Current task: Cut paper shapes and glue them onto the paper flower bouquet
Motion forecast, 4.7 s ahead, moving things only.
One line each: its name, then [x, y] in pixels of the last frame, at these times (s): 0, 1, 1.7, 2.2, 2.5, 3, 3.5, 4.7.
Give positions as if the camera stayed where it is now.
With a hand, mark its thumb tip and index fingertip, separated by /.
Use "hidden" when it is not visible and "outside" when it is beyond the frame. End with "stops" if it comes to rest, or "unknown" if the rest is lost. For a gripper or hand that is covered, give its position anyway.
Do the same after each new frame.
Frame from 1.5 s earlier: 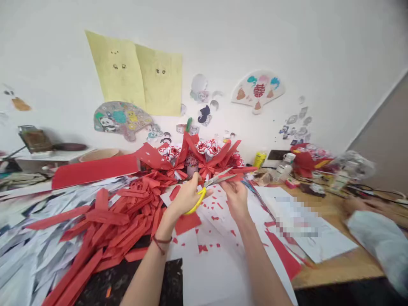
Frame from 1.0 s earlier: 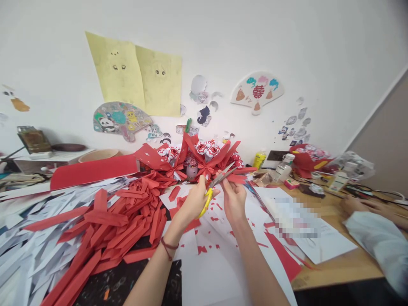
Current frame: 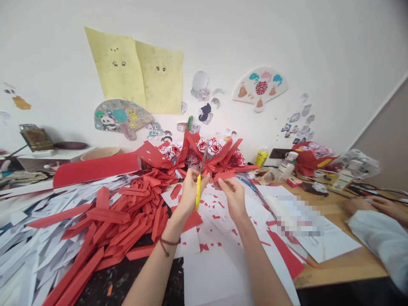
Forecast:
yellow-handled scissors: [200, 173] [203, 184] stops
small red paper piece: [224, 175] [234, 176] stops
left hand: [210, 175]/[201, 178] [208, 189]/[200, 183] [210, 191]/[203, 185] stops
right hand: [219, 179]/[217, 180] [225, 178]/[224, 175] [223, 182]/[223, 177] stops

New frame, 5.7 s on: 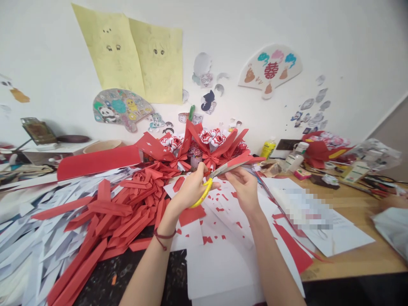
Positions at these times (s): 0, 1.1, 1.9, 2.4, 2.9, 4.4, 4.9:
small red paper piece: [238, 162] [235, 160] [231, 166] [231, 166] [235, 164] [247, 157] [248, 153]
left hand: [219, 182]/[208, 177] [216, 183]/[205, 177] [213, 186]/[203, 179] [213, 186]/[204, 178] [209, 190]/[203, 181] [220, 179]/[209, 174] [222, 179]/[210, 177]
right hand: [227, 173]/[225, 170] [229, 174]/[227, 174] [230, 178]/[229, 179] [231, 178]/[229, 179] [226, 175]/[225, 177] [237, 159]/[239, 158] [241, 154]/[242, 154]

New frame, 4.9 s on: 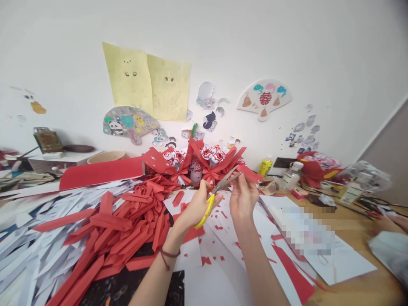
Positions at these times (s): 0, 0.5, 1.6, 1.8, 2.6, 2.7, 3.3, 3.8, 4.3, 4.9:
small red paper piece: [247, 173] [240, 178] [236, 187] [236, 187] [237, 187] stops
right hand: [241, 174]/[242, 173] [232, 179]/[233, 178] [226, 185]/[227, 186] [227, 185]/[227, 186] [228, 184]/[228, 184] [228, 185]/[228, 184] [227, 185]/[228, 185] [227, 186]/[228, 185] stops

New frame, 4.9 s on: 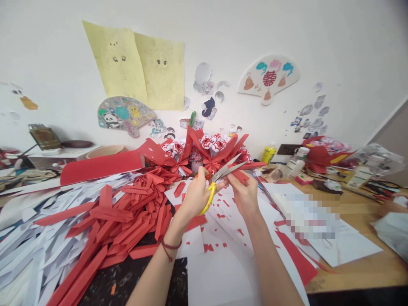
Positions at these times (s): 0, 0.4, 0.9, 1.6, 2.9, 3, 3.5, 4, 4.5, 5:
small red paper piece: [240, 176] [241, 177] [244, 178] [243, 178] [237, 174] [236, 175] [227, 179] stops

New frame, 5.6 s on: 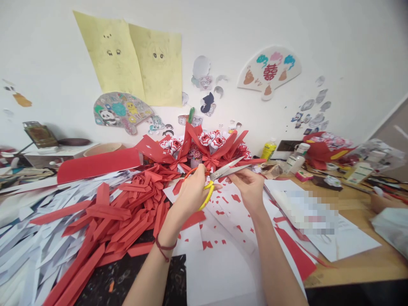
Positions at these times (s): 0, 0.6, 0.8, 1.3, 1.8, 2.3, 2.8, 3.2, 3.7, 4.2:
small red paper piece: [228, 177] [228, 178] [228, 179] [229, 179] [230, 180] [230, 180] [230, 181] [230, 181] [236, 172] [230, 171]
left hand: [216, 182]/[208, 179] [215, 182]/[208, 178] [214, 182]/[207, 178] [213, 182]/[206, 180] [212, 184]/[205, 181] [209, 186]/[205, 181] [208, 188]/[205, 182] [208, 189]/[205, 183] [208, 182]/[204, 178] [206, 181]/[203, 177]

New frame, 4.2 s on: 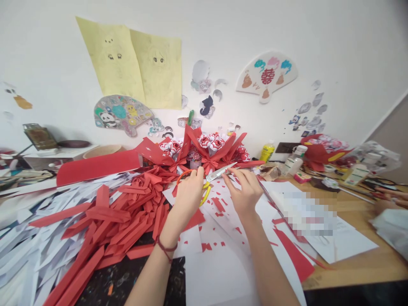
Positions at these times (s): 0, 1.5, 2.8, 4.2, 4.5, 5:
yellow-handled scissors: [208, 179] [208, 178] [205, 172] [203, 172] [197, 167] [200, 172]
small red paper piece: [228, 173] [230, 173] [214, 177] [213, 177] [230, 175] [222, 178]
left hand: [204, 183]/[202, 179] [208, 183]/[201, 178] [217, 179]/[203, 175] [215, 178]/[200, 175] [208, 170]/[195, 172] [216, 177]/[202, 172]
right hand: [226, 174]/[229, 169] [231, 177]/[228, 172] [217, 180]/[217, 180] [216, 181]/[218, 182] [230, 174]/[230, 173] [224, 176]/[223, 176]

